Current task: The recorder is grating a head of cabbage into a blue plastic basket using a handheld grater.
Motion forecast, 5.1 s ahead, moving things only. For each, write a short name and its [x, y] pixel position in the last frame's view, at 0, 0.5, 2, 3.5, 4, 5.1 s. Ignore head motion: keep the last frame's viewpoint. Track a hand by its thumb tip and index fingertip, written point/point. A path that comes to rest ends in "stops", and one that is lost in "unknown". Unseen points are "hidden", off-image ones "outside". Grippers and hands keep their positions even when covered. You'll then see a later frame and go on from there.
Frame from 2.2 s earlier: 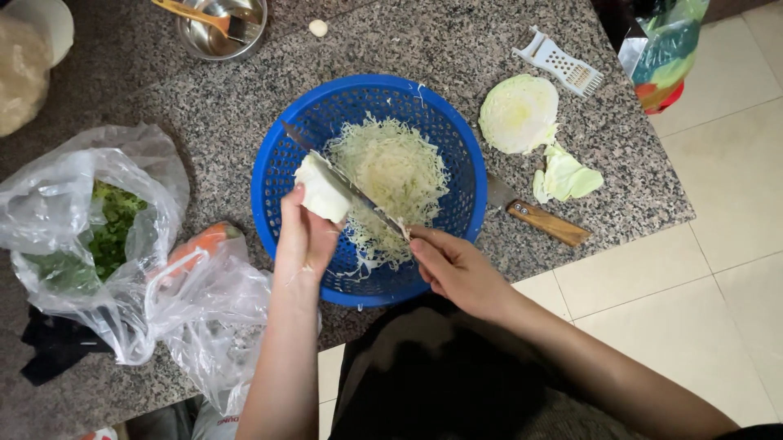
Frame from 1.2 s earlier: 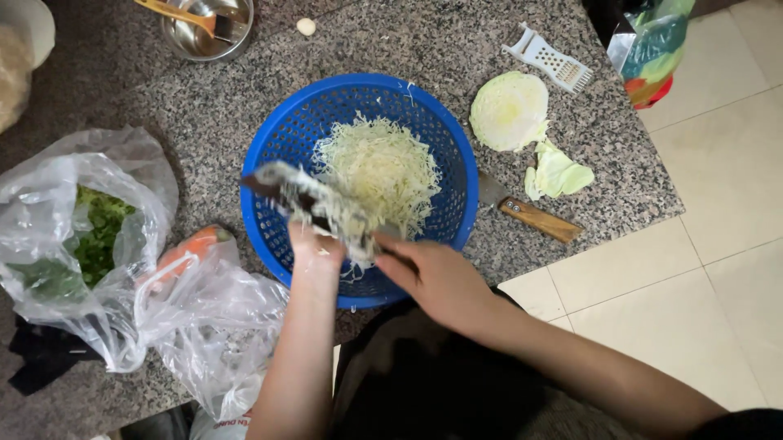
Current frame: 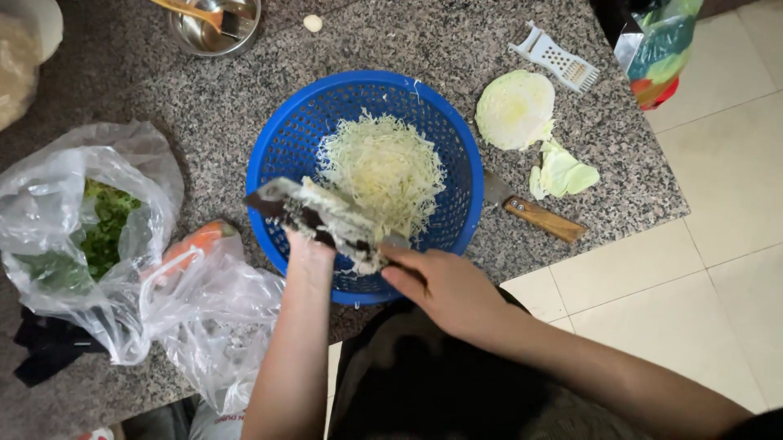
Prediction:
pale cabbage chunk: [323, 200] [345, 211] [323, 196] [318, 197] [335, 209] [344, 213]
wide-bladed shredding knife: [318, 221] [333, 177] [309, 225] [314, 222] [320, 185] [338, 174]
left hand: [294, 188]/[310, 187] [328, 187]/[343, 177] [313, 184]/[331, 172] [320, 182]/[337, 164] [313, 184]/[331, 172] [323, 191]/[344, 175]
right hand: [386, 271]/[383, 248] [391, 240]/[388, 224] [384, 274]/[380, 248] [384, 272]/[381, 246] [376, 243]/[375, 224] [388, 234]/[385, 218]

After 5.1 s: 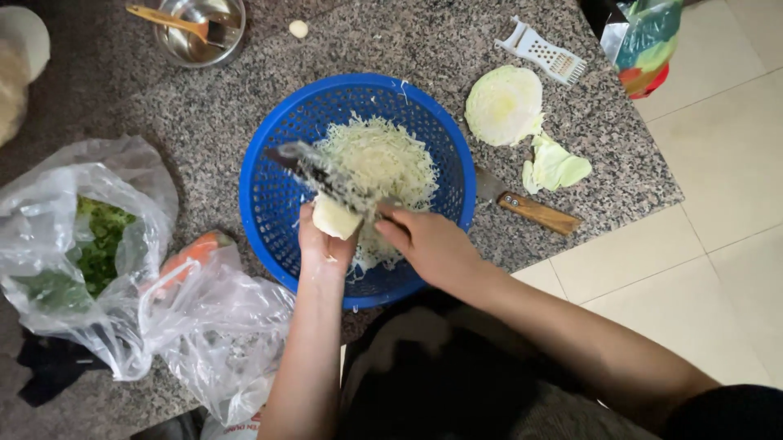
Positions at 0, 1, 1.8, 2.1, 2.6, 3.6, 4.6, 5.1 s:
pale cabbage chunk: [335, 216] [321, 207] [335, 207] [329, 200] [335, 214] [335, 210] [338, 204] [317, 203]
wide-bladed shredding knife: [325, 177] [310, 203] [329, 169] [338, 183] [312, 182] [313, 187] [319, 174] [308, 222]
left hand: [314, 196]/[333, 179] [298, 185]/[314, 183] [311, 192]/[329, 179] [288, 187]/[326, 172] [308, 200]/[334, 183] [313, 192]/[334, 178] [320, 185]/[339, 172] [292, 190]/[307, 189]
right hand: [378, 236]/[375, 220] [374, 259]/[371, 235] [379, 224]/[378, 207] [386, 227]/[378, 220] [387, 239]/[379, 223] [378, 254]/[374, 232] [378, 244]/[372, 221] [382, 273]/[378, 247]

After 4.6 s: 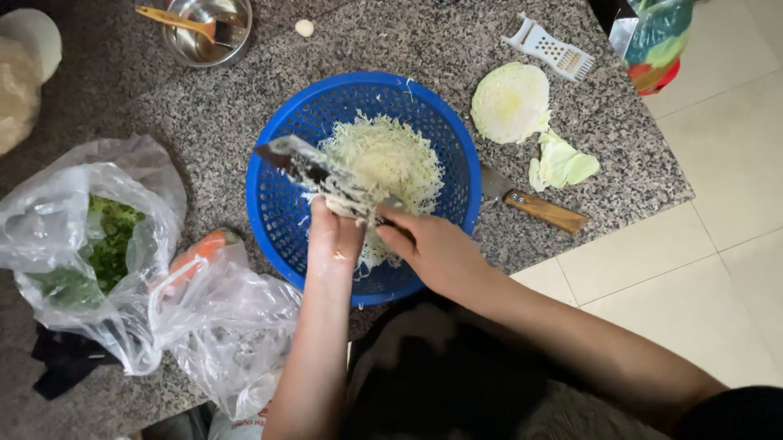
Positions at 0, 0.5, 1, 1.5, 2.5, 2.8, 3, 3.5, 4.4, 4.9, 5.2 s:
pale cabbage chunk: [344, 204] [323, 203] [345, 201] [326, 203] [323, 212] [313, 205] [339, 217] [332, 212] [310, 209] [337, 221] [327, 212]
wide-bladed shredding knife: [322, 176] [312, 223] [325, 184] [328, 183] [303, 204] [307, 230] [326, 173] [327, 169] [297, 233] [317, 191] [312, 209]
left hand: [325, 186]/[344, 172] [297, 191]/[312, 190] [324, 188]/[338, 176] [292, 186]/[325, 168] [296, 202]/[306, 190] [306, 189]/[319, 179] [321, 188]/[344, 177] [315, 192]/[335, 184] [303, 197]/[316, 187] [315, 192]/[328, 182] [303, 200]/[320, 188]
right hand: [381, 244]/[376, 222] [387, 274]/[383, 248] [383, 246]/[380, 223] [392, 228]/[385, 216] [375, 260]/[368, 232] [385, 280]/[373, 249] [382, 237]/[377, 216] [388, 220]/[384, 199] [380, 282]/[368, 252] [380, 246]/[377, 228] [378, 259]/[375, 239]

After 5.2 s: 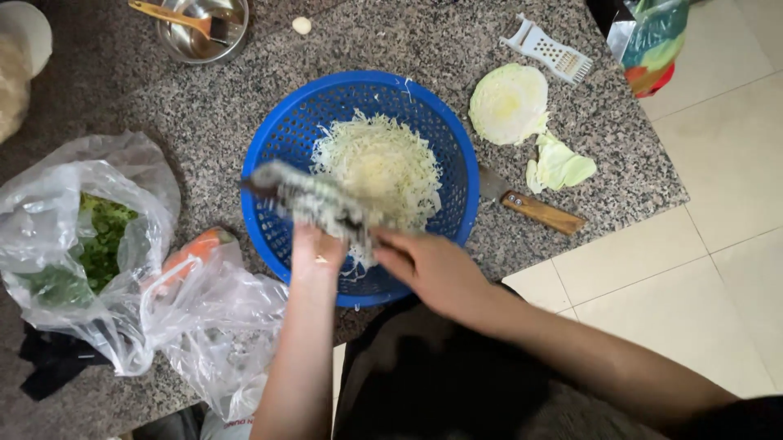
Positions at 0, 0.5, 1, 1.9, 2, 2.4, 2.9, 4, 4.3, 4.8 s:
pale cabbage chunk: [325, 209] [330, 207] [325, 209] [338, 213] [330, 206] [305, 186] [316, 214] [320, 204] [333, 214] [340, 219]
wide-bladed shredding knife: [311, 205] [320, 200] [314, 207] [341, 155] [347, 155] [332, 182] [306, 202] [312, 214] [310, 188] [318, 197]
left hand: [302, 196]/[318, 184] [308, 191]/[325, 178] [311, 190]/[324, 182] [316, 205]/[336, 186] [317, 196]/[331, 181] [280, 184]/[297, 178] [318, 202]/[315, 181] [309, 192]/[322, 192] [305, 190]/[321, 180] [310, 193]/[329, 182]
right hand: [377, 258]/[374, 237] [387, 253]/[384, 230] [380, 264]/[379, 242] [401, 206]/[384, 210] [409, 207]/[390, 211] [401, 239]/[389, 224] [375, 262]/[370, 229] [378, 270]/[375, 247] [375, 246]/[373, 221] [381, 251]/[381, 230]

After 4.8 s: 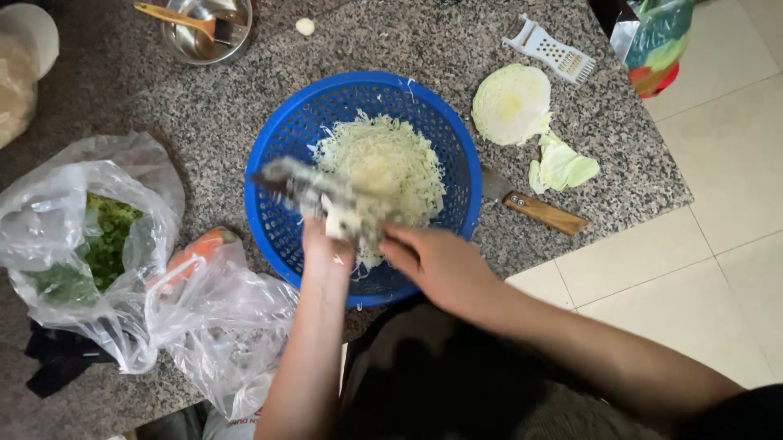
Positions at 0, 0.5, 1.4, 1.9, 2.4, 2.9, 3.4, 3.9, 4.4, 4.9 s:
pale cabbage chunk: [343, 220] [339, 213] [335, 208] [338, 204] [351, 219] [321, 201] [334, 214] [326, 212] [330, 202] [340, 208]
wide-bladed shredding knife: [321, 198] [326, 181] [317, 191] [314, 189] [323, 169] [308, 207] [307, 188] [305, 176] [323, 167] [323, 162]
left hand: [313, 193]/[331, 182] [314, 193]/[334, 179] [322, 190]/[334, 175] [302, 193]/[327, 177] [329, 205]/[349, 191] [304, 188]/[317, 183] [302, 202]/[330, 182] [300, 196]/[320, 189] [304, 187]/[325, 183] [309, 195]/[332, 186]
right hand: [384, 251]/[383, 231] [386, 231]/[384, 213] [384, 249]/[382, 229] [378, 244]/[378, 223] [380, 224]/[378, 207] [379, 260]/[373, 233] [368, 233]/[365, 214] [370, 227]/[367, 207] [387, 229]/[386, 217] [384, 216]/[381, 196]

